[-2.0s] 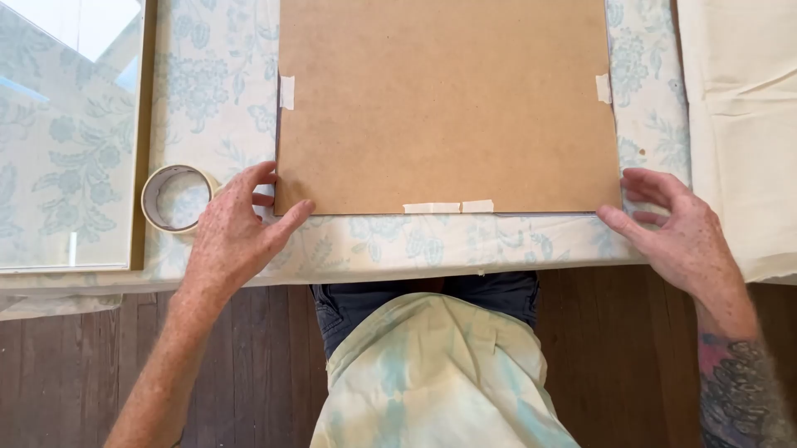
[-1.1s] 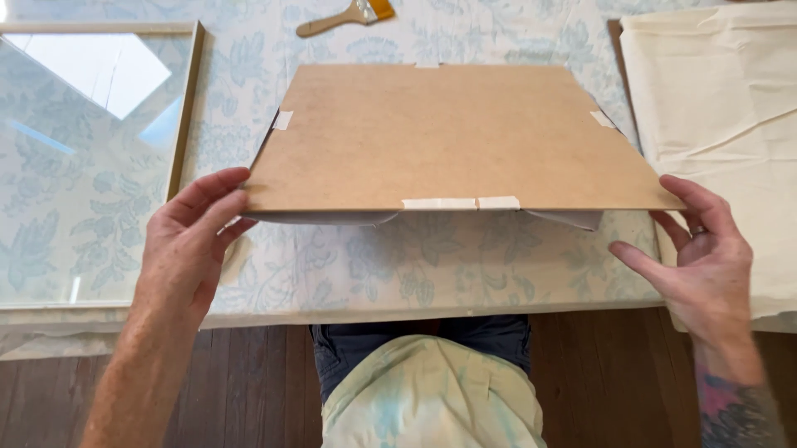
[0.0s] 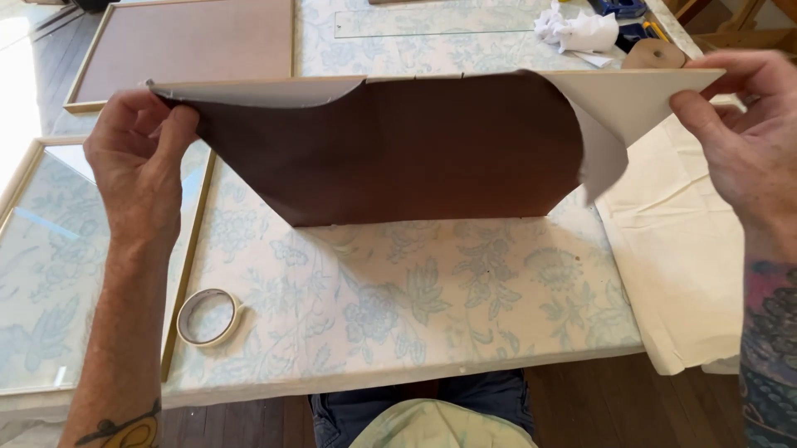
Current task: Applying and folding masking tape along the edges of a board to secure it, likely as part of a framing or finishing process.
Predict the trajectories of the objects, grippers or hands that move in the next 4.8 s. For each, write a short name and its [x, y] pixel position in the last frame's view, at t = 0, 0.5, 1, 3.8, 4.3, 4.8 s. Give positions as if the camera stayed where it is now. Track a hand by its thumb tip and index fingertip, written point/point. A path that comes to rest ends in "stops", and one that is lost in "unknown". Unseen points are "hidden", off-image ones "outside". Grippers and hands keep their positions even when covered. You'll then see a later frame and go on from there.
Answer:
brown backing board with taped-on dark sheet: [423, 152] [424, 144] [420, 142] [433, 128] [428, 137] [423, 134]
left hand: [188, 112]/[175, 113] [195, 94]/[184, 82] [170, 75]/[171, 59] unknown
right hand: [680, 92]/[707, 55] [552, 127]/[601, 103] [668, 64]/[694, 59] [686, 40]/[678, 50] [682, 38]/[671, 38] [691, 36]/[673, 63]

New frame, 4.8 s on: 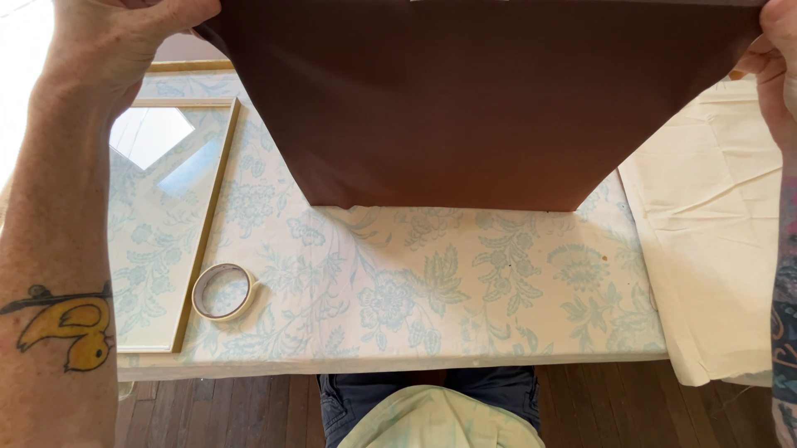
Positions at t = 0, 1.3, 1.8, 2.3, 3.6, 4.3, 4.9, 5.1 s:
brown backing board with taped-on dark sheet: [458, 105] hidden hidden [461, 69] [448, 233] [447, 225] stops

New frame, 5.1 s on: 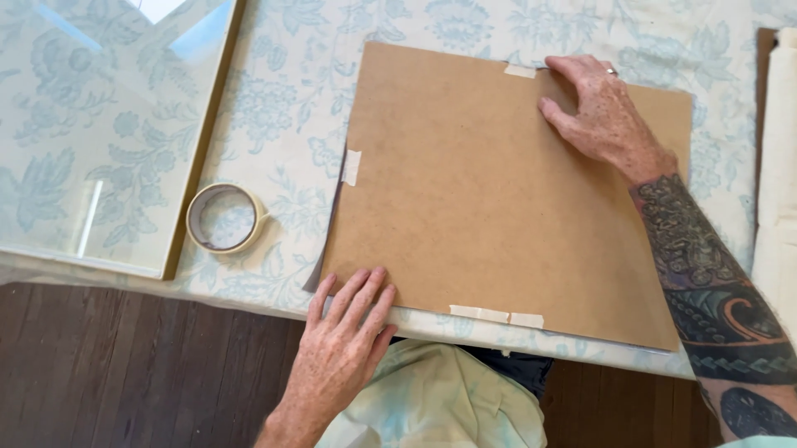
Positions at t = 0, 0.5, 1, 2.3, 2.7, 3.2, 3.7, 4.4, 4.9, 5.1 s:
left hand: [393, 322]/[392, 287] [351, 312]/[340, 275] [344, 313]/[342, 285] [390, 298]/[390, 256] [581, 364]/[625, 324] [621, 348]/[663, 329] [610, 347]/[646, 328] [622, 352]/[654, 328] [650, 353]/[657, 336] [637, 350]/[647, 337]
right hand: [546, 101]/[549, 56] [543, 116]/[544, 77] [488, 254]/[482, 196] [659, 378]/[701, 340] [672, 375]/[681, 363] [677, 367]/[679, 366] [681, 366]/[681, 365] [675, 365]/[677, 364] stops

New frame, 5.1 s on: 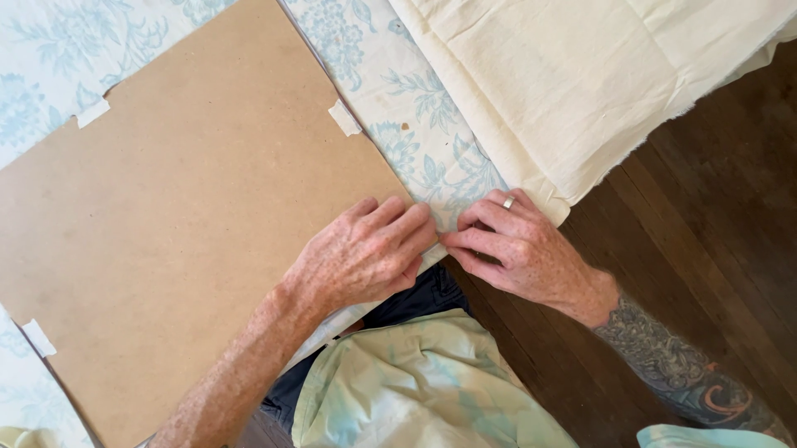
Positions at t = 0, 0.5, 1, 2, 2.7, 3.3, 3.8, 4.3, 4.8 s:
left hand: [419, 253]/[418, 235] [423, 247]/[414, 240] [414, 253]/[417, 243] [302, 374]/[273, 362] [46, 367]/[3, 326] outside outside outside outside
right hand: [452, 243]/[453, 244] [454, 242]/[459, 247] [453, 245]/[451, 246] [429, 256]/[420, 252] [343, 210]/[330, 192] [55, 237]/outside [80, 247]/[4, 205] [99, 255]/[17, 214] outside

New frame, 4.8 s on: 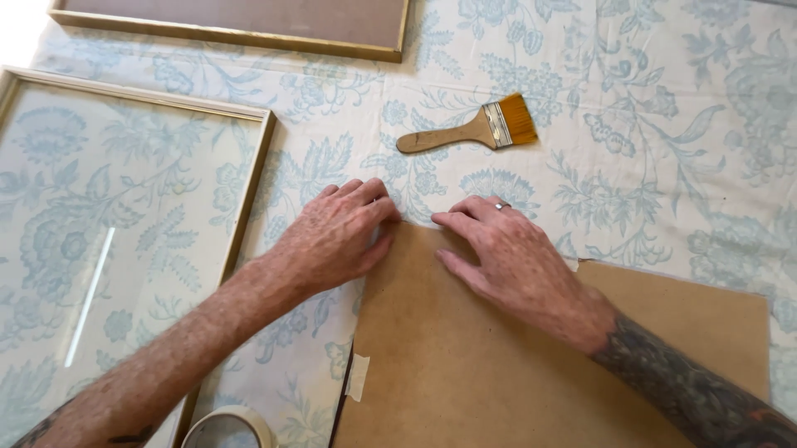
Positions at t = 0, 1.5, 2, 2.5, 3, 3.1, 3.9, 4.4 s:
left hand: [392, 233]/[394, 222] [387, 234]/[386, 231] [411, 274]/[375, 233] [417, 266]/[372, 230] [417, 258]/[390, 238] [412, 268]/[382, 238] [506, 345]/[458, 287] [501, 350]/[455, 291]
right hand: [439, 253]/[436, 221] [459, 299]/[457, 236] [447, 233]/[439, 221] [395, 212]/[396, 205] [394, 213]/[397, 205] [394, 212]/[396, 206] [435, 175]/[429, 170] [713, 261]/[704, 242]

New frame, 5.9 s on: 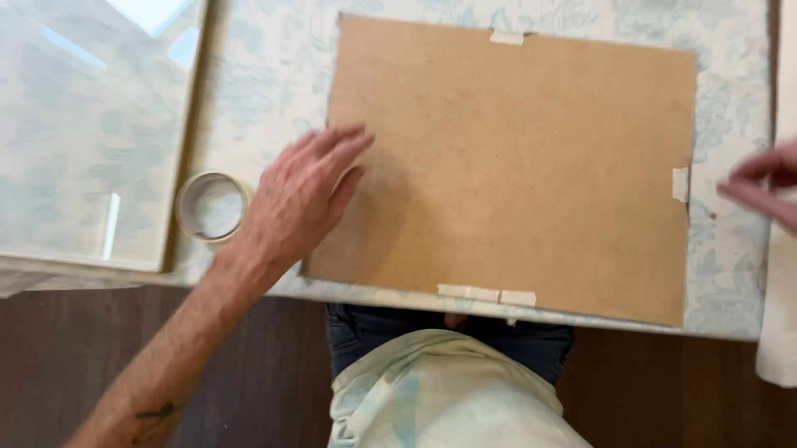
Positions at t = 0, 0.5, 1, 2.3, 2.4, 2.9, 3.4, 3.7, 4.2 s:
left hand: [361, 165]/[370, 129] [364, 303]/[391, 273] [391, 323]/[390, 258] [376, 290]/[379, 246] [372, 282]/[377, 245] [370, 280]/[374, 245] [352, 274]/[355, 242] [386, 278]/[376, 232] [627, 330]/[678, 308]
right hand: [718, 163]/[730, 156] [695, 336]/[703, 317] [668, 348]/[704, 314] [683, 336]/[690, 332] [684, 336]/[692, 333] [692, 336]/[700, 334] [693, 339]/[703, 335] [706, 342]/[707, 335] [730, 342]/[719, 336]

